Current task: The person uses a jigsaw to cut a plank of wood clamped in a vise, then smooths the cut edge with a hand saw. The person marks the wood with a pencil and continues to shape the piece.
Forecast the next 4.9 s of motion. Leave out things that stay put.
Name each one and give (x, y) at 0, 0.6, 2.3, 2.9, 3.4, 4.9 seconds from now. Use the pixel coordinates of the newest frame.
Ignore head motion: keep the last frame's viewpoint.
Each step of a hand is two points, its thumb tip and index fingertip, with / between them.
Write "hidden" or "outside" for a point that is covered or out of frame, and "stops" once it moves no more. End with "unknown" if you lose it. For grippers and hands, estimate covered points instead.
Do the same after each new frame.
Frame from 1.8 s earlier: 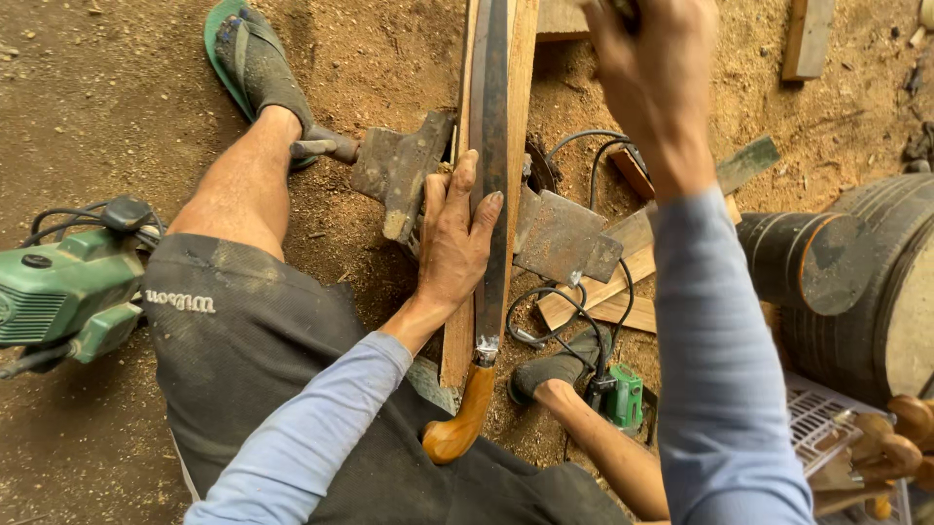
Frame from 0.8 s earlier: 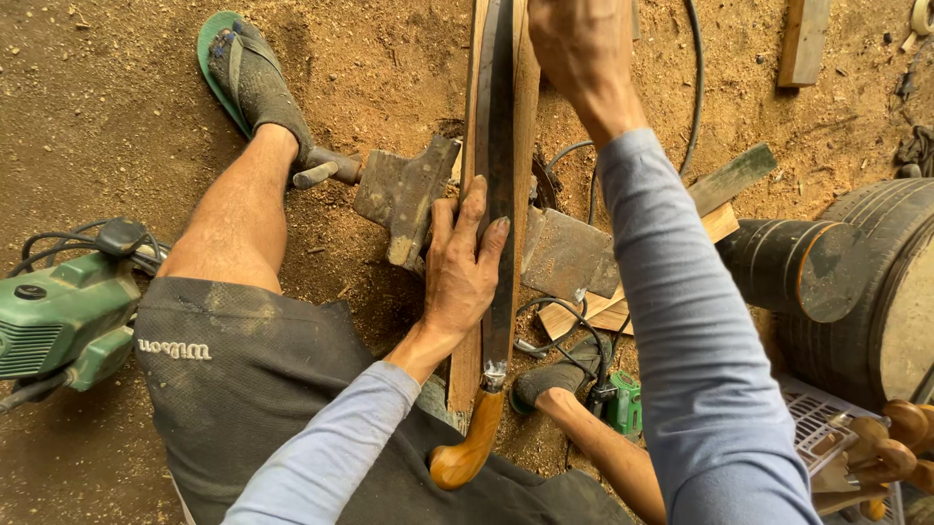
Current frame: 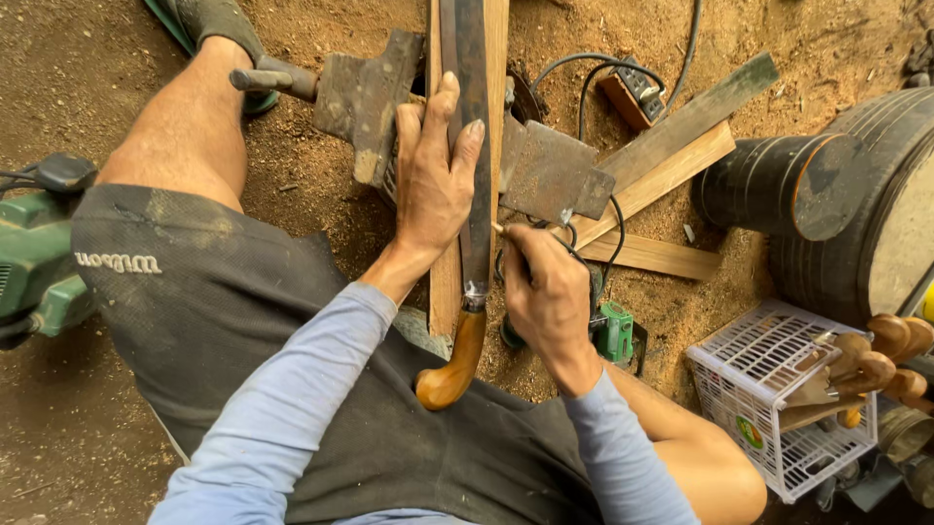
machete with a curved wooden handle: (474, 160) (480, 169) (475, 112) (472, 127) (468, 115) (465, 107)
short pencil: (502, 230) (503, 297) hidden hidden hidden hidden
light wooden plank with a notched end: (496, 88) (499, 108) (498, 9) (486, 69) (484, 52) (481, 11)
right hand: (509, 244)/(510, 229) (507, 310)/(508, 298) outside outside/(439, 4) outside unknown

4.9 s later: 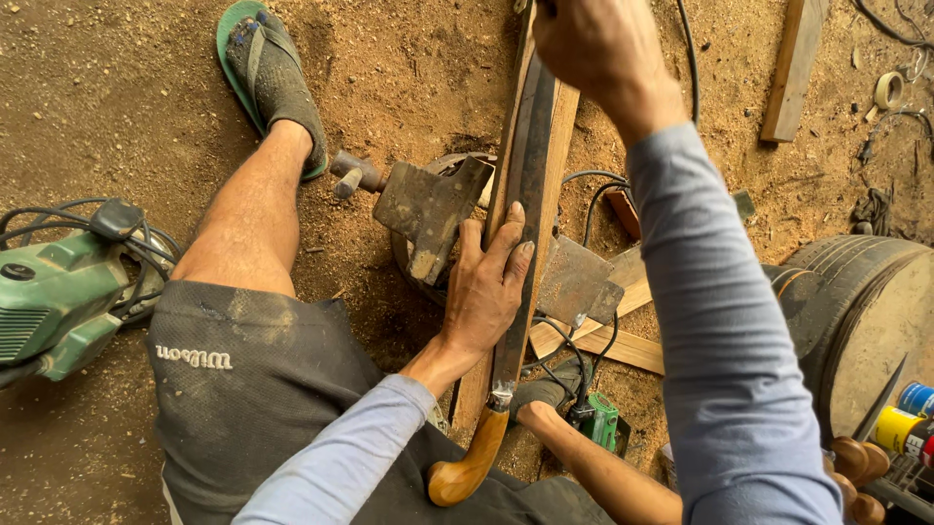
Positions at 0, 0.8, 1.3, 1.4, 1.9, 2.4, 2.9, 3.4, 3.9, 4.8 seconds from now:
machete with a curved wooden handle: (525, 241) (530, 256) (533, 262) (533, 263) (527, 284) (547, 265) (539, 287) stops
short pencil: hidden (606, 280) (559, 239) (551, 224) hidden hidden hidden hidden hidden hidden
light wooden plank with a notched end: (553, 168) (565, 197) (572, 187) (577, 170) (570, 178) (569, 220) (565, 223) stops
left hand: (530, 248)/(523, 204) (534, 248)/(506, 193) (541, 246)/(484, 188) (543, 248)/(485, 190) (535, 257)/(496, 200) (539, 224)/(510, 177) (536, 189)/(535, 147) (536, 192)/(537, 151) (535, 188)/(539, 171) (533, 190)/(546, 158)

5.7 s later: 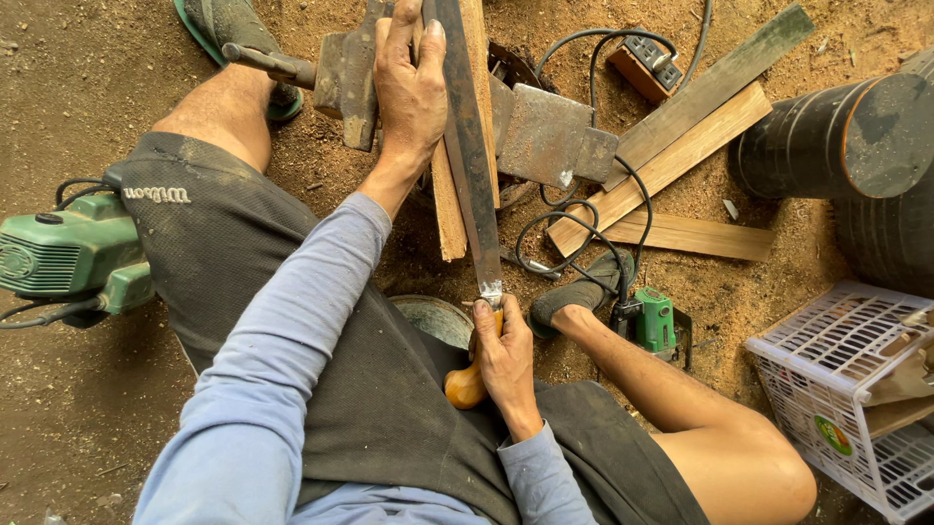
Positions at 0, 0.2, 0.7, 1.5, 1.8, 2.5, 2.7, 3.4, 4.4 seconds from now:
machete with a curved wooden handle: (464, 128) (466, 127) (470, 127) (470, 113) (470, 114) (614, 143) (729, 194) (690, 177) (679, 202)
short pencil: hidden hidden (527, 272) (443, 165) (443, 156) hidden hidden hidden hidden
light wooden plank with a notched end: (479, 61) (479, 56) (479, 53) (477, 48) (479, 45) (454, 67) (520, 80) (545, 114) (576, 73)
dark weathered wooden plank: (705, 93) (705, 93) (705, 93) (705, 93) (705, 93) (705, 93) (705, 93) (705, 93) (759, 70)
left hand: (434, 29)/(437, 0) (436, 27)/outside (442, 23)/outside (439, 22)/outside (441, 25)/(415, 4) (437, 25)/(427, 16) (501, 68)/(489, 74) (517, 162)/(503, 141) (537, 193)/(519, 159)
right hand: (480, 304)/(475, 312) (480, 305)/(477, 314) (521, 282)/(521, 272) (439, 173)/(444, 170) (441, 179)/(445, 175) (564, 266)/(555, 272) (655, 254)/(661, 261) (641, 215)/(652, 217) (709, 143)/(711, 142)

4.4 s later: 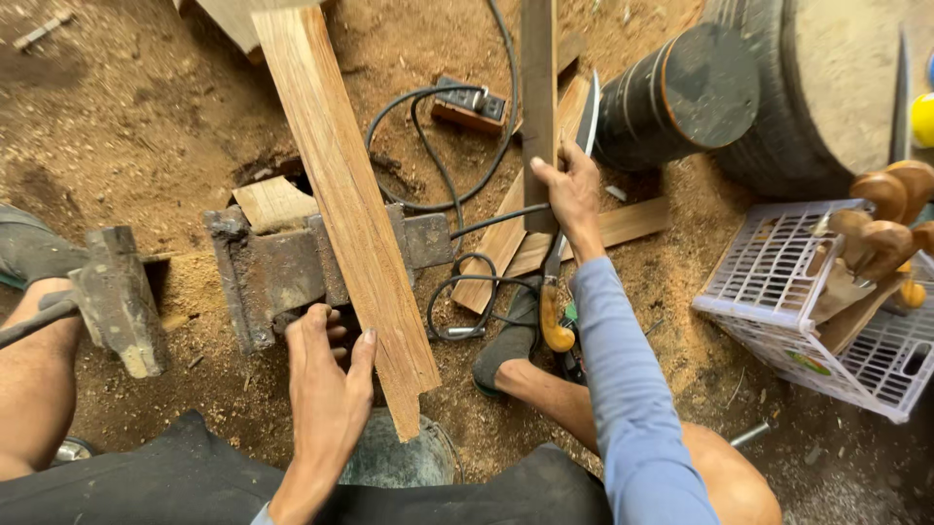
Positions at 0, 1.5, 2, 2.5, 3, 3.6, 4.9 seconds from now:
light wooden plank with a notched end: (344, 197) (363, 250) (187, 267) (201, 244) (218, 258) (216, 249) (221, 249)
dark weathered wooden plank: (539, 80) (48, 373) (146, 311) (182, 278) (193, 288) stops
left hand: (368, 327)/(336, 302) outside (123, 308)/(54, 298) (182, 278)/(105, 274) (177, 277)/(103, 279) (183, 279)/(112, 276) (184, 278)/(114, 273)
right hand: (537, 161)/(540, 157) (410, 369)/(409, 358) (288, 389)/(300, 346) (308, 337)/(300, 319) stops

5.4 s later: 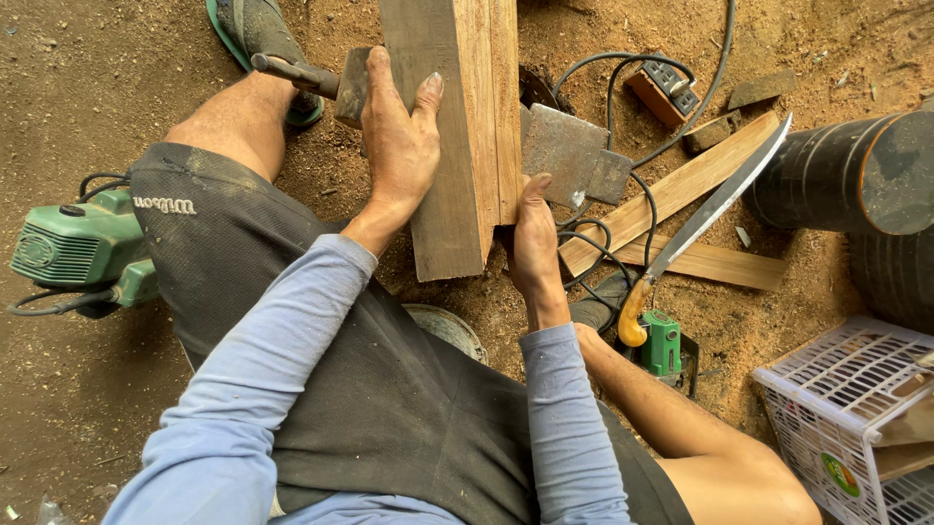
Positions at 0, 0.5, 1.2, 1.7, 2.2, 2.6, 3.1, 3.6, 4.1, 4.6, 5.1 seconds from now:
right hand: (545, 183)/(494, 178) (533, 186)/(493, 181) (550, 191)/(495, 184) (529, 193)/(509, 208) (523, 187)/(520, 173) stops

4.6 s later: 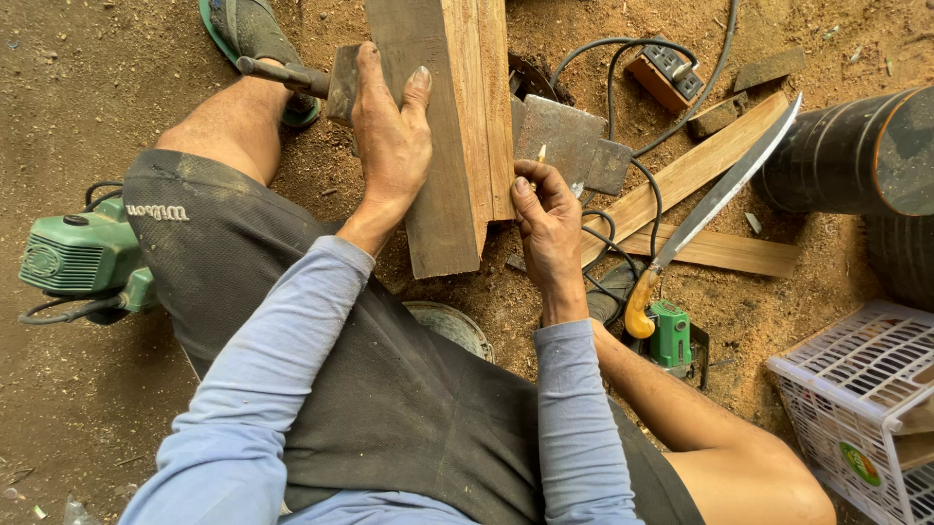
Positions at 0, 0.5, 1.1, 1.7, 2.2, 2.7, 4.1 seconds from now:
light wooden plank with a notched end: (479, 76) (481, 73) (483, 76) (491, 78) (490, 79) (490, 78) (442, 74)
left hand: (422, 73)/(372, 41) (425, 74)/(371, 43) (427, 71)/(396, 39) (430, 75)/(395, 40) (430, 72)/(403, 44) (430, 74)/(402, 43) (427, 70)/(381, 39)
right hand: (518, 183)/(515, 166) (520, 182)/(515, 166) (521, 185)/(516, 163) (522, 186)/(516, 165) (521, 188)/(516, 165) (521, 188)/(517, 165) outside/(467, 5)

